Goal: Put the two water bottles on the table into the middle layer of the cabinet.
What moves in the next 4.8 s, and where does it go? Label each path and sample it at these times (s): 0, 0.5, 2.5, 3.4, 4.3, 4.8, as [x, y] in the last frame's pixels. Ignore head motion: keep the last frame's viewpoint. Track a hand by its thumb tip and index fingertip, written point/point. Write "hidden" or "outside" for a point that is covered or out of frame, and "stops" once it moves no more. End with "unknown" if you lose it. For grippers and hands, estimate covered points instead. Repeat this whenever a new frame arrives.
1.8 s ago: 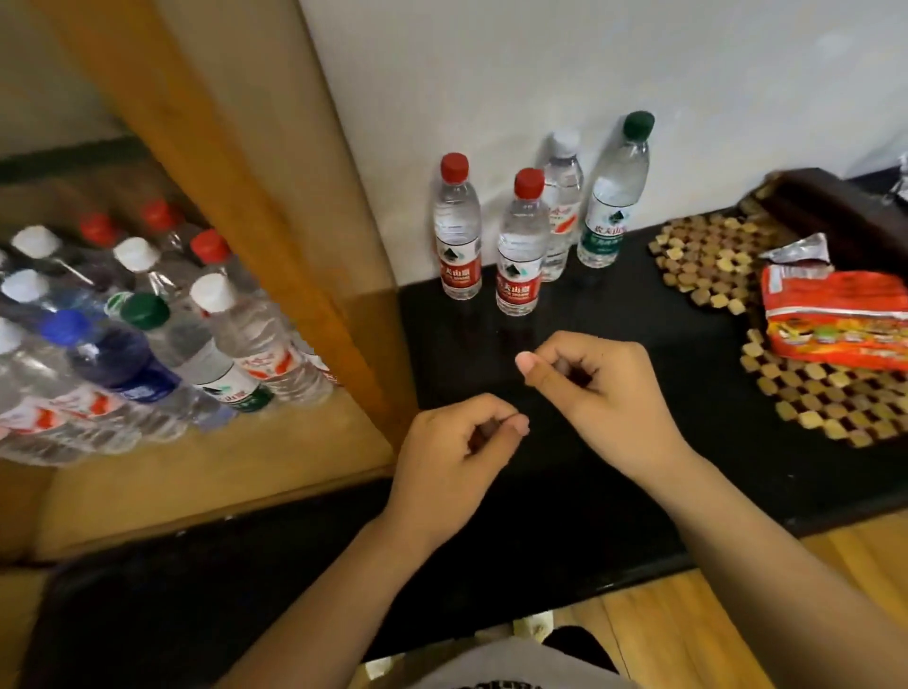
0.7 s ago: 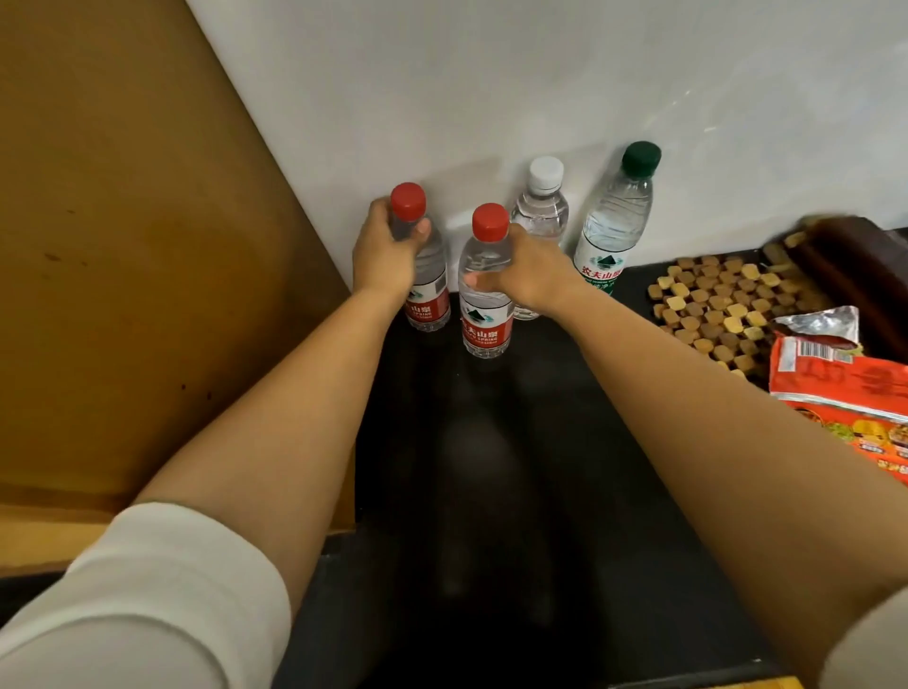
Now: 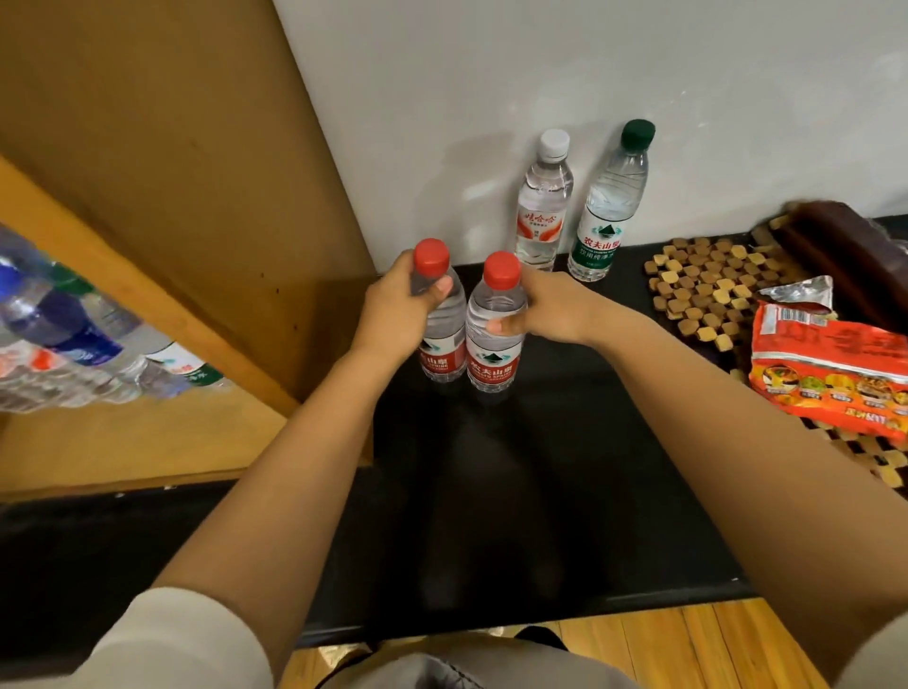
red-capped water bottle: [440, 315] [408, 454] hidden hidden outside outside
red-capped water bottle: [497, 325] [477, 458] hidden outside outside outside
left hand: [448, 277]/[441, 258] [426, 432]/[407, 385] unknown
right hand: [482, 326]/[483, 285] [471, 479]/[452, 413] unknown

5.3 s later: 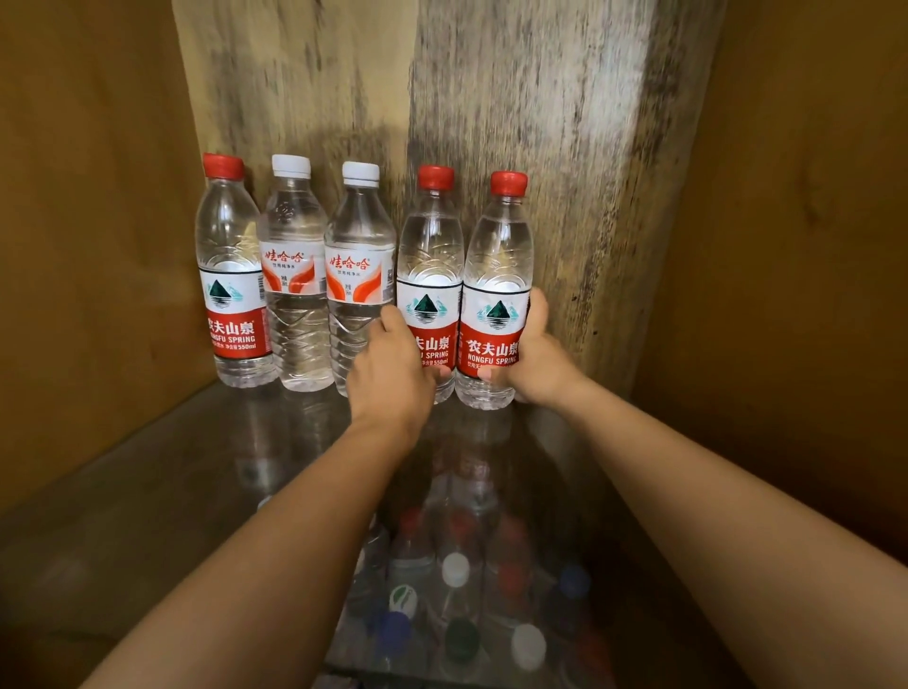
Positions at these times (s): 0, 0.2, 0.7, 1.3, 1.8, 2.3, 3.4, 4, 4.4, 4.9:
red-capped water bottle: [497, 293] [495, 292] [492, 292] [491, 290] [495, 323] stops
white-capped water bottle: hidden hidden hidden hidden hidden outside [805, 627] outside outside outside
green-capped water bottle: outside outside outside outside outside outside [868, 630] outside outside outside
left hand: [447, 366]/[399, 324] [448, 368]/[398, 316] [441, 365]/[397, 314] [436, 402]/[421, 343] [699, 610]/[687, 586] outside [849, 617]/[782, 571] outside outside outside
right hand: [478, 370]/[518, 285] [477, 371]/[519, 285] [471, 370]/[519, 283] [469, 404]/[501, 329] [767, 644]/[748, 635] outside [870, 631]/[883, 596] outside outside outside

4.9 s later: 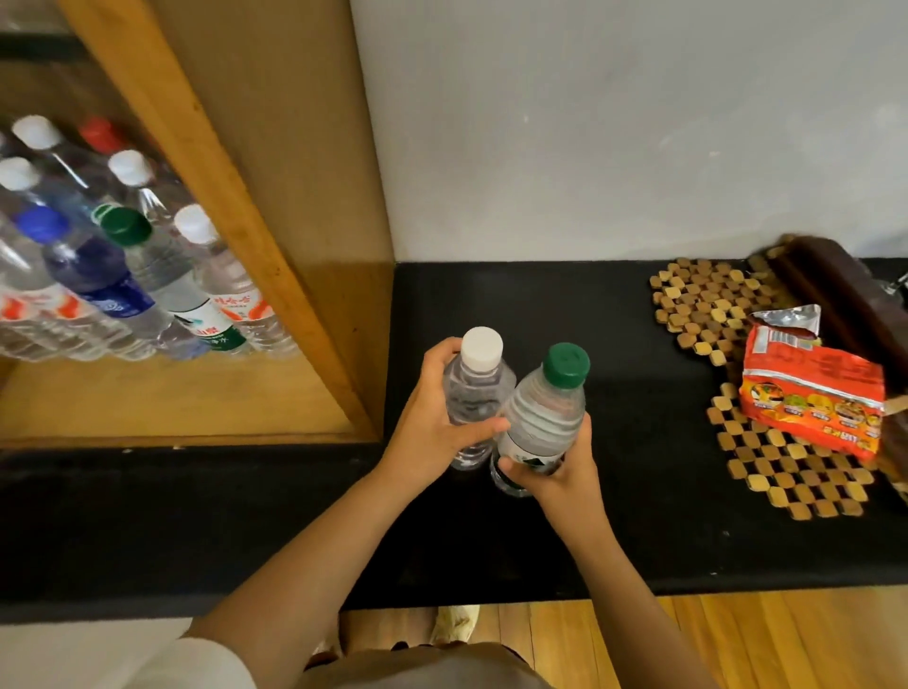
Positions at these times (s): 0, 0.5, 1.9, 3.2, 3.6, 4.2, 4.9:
white-capped water bottle: [475, 399] [120, 433] hidden outside outside outside outside
green-capped water bottle: [541, 420] [354, 466] outside outside outside outside outside
left hand: [515, 419]/[477, 334] [97, 491]/outside unknown
right hand: [496, 463]/[545, 395] [194, 647]/[359, 392] unknown

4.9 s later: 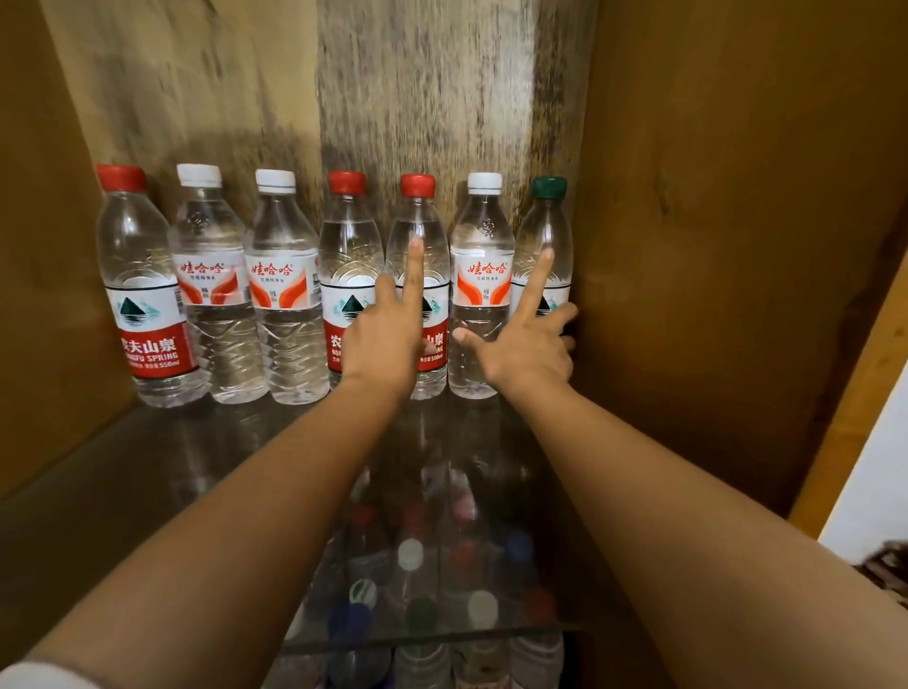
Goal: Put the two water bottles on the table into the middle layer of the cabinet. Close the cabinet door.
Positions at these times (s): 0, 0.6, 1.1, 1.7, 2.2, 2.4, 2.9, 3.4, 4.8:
left hand: [406, 337]/[410, 233] [417, 352]/[401, 238] [376, 556]/[399, 531] unknown
right hand: [457, 331]/[550, 253] [474, 347]/[551, 257] [432, 549]/[410, 519] unknown

